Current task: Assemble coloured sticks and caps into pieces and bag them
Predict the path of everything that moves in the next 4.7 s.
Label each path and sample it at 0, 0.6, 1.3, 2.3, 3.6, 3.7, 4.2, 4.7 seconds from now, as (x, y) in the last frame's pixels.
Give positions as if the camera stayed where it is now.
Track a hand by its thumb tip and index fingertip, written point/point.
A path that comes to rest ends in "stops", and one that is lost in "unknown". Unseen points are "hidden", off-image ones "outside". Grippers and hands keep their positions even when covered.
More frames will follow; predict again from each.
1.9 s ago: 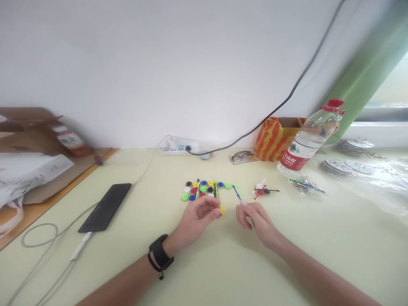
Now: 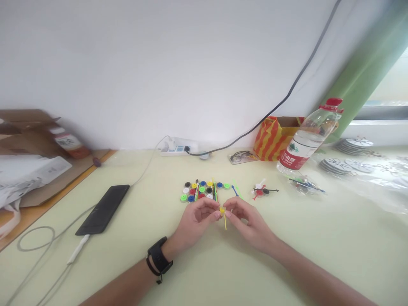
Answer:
yellow stick with cap: (222, 212) (251, 203) (263, 191) stops
blue cap: (219, 184) (219, 184) (221, 185) (225, 179) (221, 174) (220, 174) (219, 174) (214, 169)
blue stick: (235, 191) (235, 191) (235, 191) (245, 184) (221, 171) (219, 171) (221, 170) (216, 166)
left hand: (222, 215)/(220, 210) (224, 218)/(222, 220) (224, 192)/(227, 187) (228, 183)/(229, 181) (226, 181)/(225, 176) (225, 181)/(224, 176) (223, 181)/(221, 177) (214, 170)/(214, 167)
right hand: (227, 213)/(224, 213) (254, 206)/(259, 209) (258, 187)/(256, 190) (247, 182)/(247, 183) (226, 176)/(224, 176) (226, 175)/(227, 176) (226, 174)/(228, 175) (226, 166)/(221, 157)

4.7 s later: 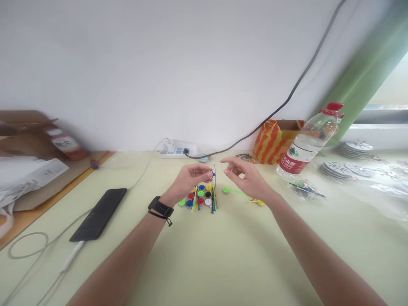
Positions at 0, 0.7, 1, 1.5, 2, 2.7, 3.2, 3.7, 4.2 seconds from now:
blue cap: (214, 174) (214, 176) (214, 174) (214, 174) (214, 174) (214, 174) (212, 173) (217, 172) (245, 158)
blue stick: (215, 174) (214, 177) (215, 173) (216, 174) (216, 171) (215, 174) (214, 173) (218, 173) (244, 158)
left hand: (213, 175)/(213, 172) (213, 176)/(214, 173) (212, 175)/(213, 171) (213, 175)/(213, 172) (212, 175)/(213, 172) (213, 174)/(213, 172) (212, 173)/(212, 172) (216, 175)/(216, 172) (228, 197)/(233, 184)
right hand: (226, 171)/(220, 161) (216, 174)/(219, 173) (222, 172)/(220, 160) (219, 174)/(222, 173) (221, 174)/(219, 158) (218, 176)/(217, 172) (226, 168)/(232, 185) (218, 176)/(216, 173) (246, 159)/(244, 160)

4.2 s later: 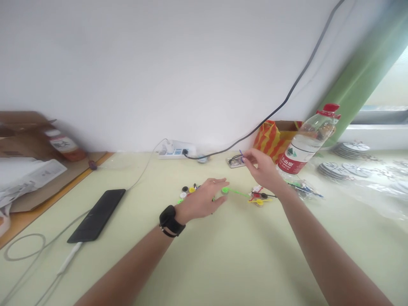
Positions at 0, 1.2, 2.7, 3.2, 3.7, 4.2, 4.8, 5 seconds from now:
blue cap: (244, 159) (249, 188) (249, 188) (249, 188) (249, 188) (249, 188) (249, 188) hidden
blue stick: (243, 158) (246, 185) (246, 185) (246, 185) (246, 185) (246, 185) (246, 185) hidden
green cap: (225, 190) (221, 194) (216, 177) (218, 175) (217, 173) (218, 179) (214, 171) (214, 172)
green stick: (238, 194) (240, 192) (214, 177) (218, 175) (216, 173) (218, 178) (214, 170) (214, 171)
left hand: (227, 197)/(231, 185) (222, 197)/(224, 198) (223, 184)/(224, 175) (220, 177)/(223, 172) (219, 179)/(220, 171) (221, 185)/(221, 179) (216, 175)/(213, 170) (215, 174)/(213, 169)
right hand: (244, 160)/(242, 161) (250, 186)/(247, 187) (220, 178)/(217, 179) (223, 175)/(219, 176) (227, 175)/(226, 174) (229, 175)/(228, 175) (228, 168)/(223, 164) (226, 168)/(224, 148)

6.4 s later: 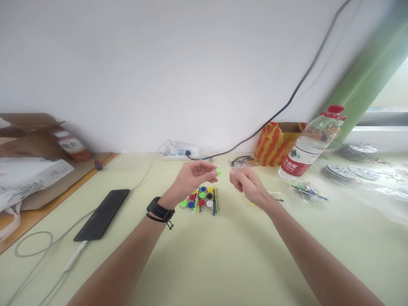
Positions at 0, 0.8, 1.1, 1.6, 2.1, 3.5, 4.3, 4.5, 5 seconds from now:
left hand: (218, 174)/(216, 170) (215, 169)/(214, 169) (217, 170)/(215, 169) (216, 170)/(215, 169) (217, 170)/(216, 168) (216, 171)/(215, 169) (217, 171)/(215, 169) (216, 170)/(214, 172) (215, 173)/(212, 178)
right hand: (230, 170)/(236, 185) (234, 165)/(241, 187) (226, 171)/(220, 158) (226, 171)/(220, 166) (225, 173)/(217, 167) (231, 165)/(240, 185) (226, 171)/(236, 143) (228, 172)/(232, 145) (226, 174)/(226, 183)

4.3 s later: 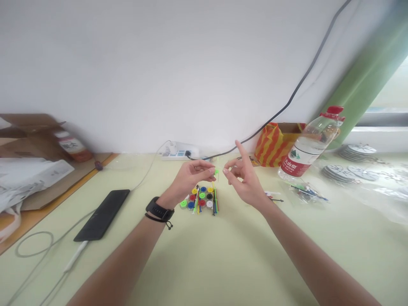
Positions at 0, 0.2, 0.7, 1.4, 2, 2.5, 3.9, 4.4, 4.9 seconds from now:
yellow stick with cap: hidden hidden hidden hidden hidden hidden (262, 205) (252, 199) (243, 204)
blue stick: hidden hidden hidden hidden hidden hidden hidden (249, 187) (241, 188)
green cap: (216, 172) (215, 173) (213, 178) (214, 173) (215, 174) (219, 178) (236, 191) stops
green stick: (217, 172) (216, 173) (213, 178) (215, 173) (215, 174) (219, 178) (240, 193) (241, 194) (237, 195)
bunch of red, white and black capped sticks: (272, 196) (272, 196) (272, 196) (272, 196) (272, 196) (272, 196) (272, 196) (259, 198) (250, 202)
left hand: (217, 171)/(215, 169) (216, 170)/(215, 172) (215, 173)/(212, 178) (215, 171)/(214, 173) (216, 173)/(214, 174) (222, 182)/(221, 177) (220, 177)/(219, 178) (221, 178)/(220, 179) (222, 183)/(219, 186)
right hand: (226, 171)/(236, 143) (228, 172)/(232, 145) (226, 174)/(226, 183) (222, 176)/(219, 163) (219, 177)/(222, 173) (220, 177)/(222, 178) (243, 185)/(241, 184) (257, 207)/(245, 188) (243, 198)/(239, 189)

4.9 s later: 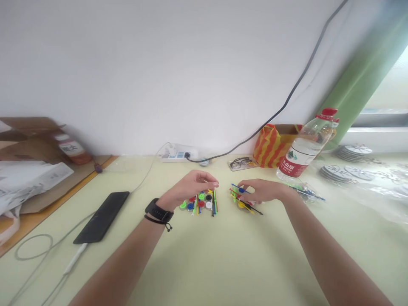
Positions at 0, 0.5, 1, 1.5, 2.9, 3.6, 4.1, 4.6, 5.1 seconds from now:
clear plastic bag: hidden hidden (209, 158) (211, 145) (226, 214) (226, 178) (223, 177) (220, 174) (232, 181)
left hand: (220, 184)/(218, 187) (216, 192)/(215, 195) (209, 194)/(215, 198) (205, 163)/(202, 159) (213, 190)/(211, 198) (205, 172)/(201, 173) (203, 167)/(201, 172) (203, 160)/(208, 162) (196, 155)/(223, 182)
right hand: (242, 199)/(238, 190) (225, 168)/(220, 164) (205, 157)/(208, 153) (222, 136)/(222, 135) (235, 222)/(234, 210) (248, 172)/(248, 173) (246, 170)/(246, 166) (249, 154)/(236, 168) (282, 151)/(219, 173)

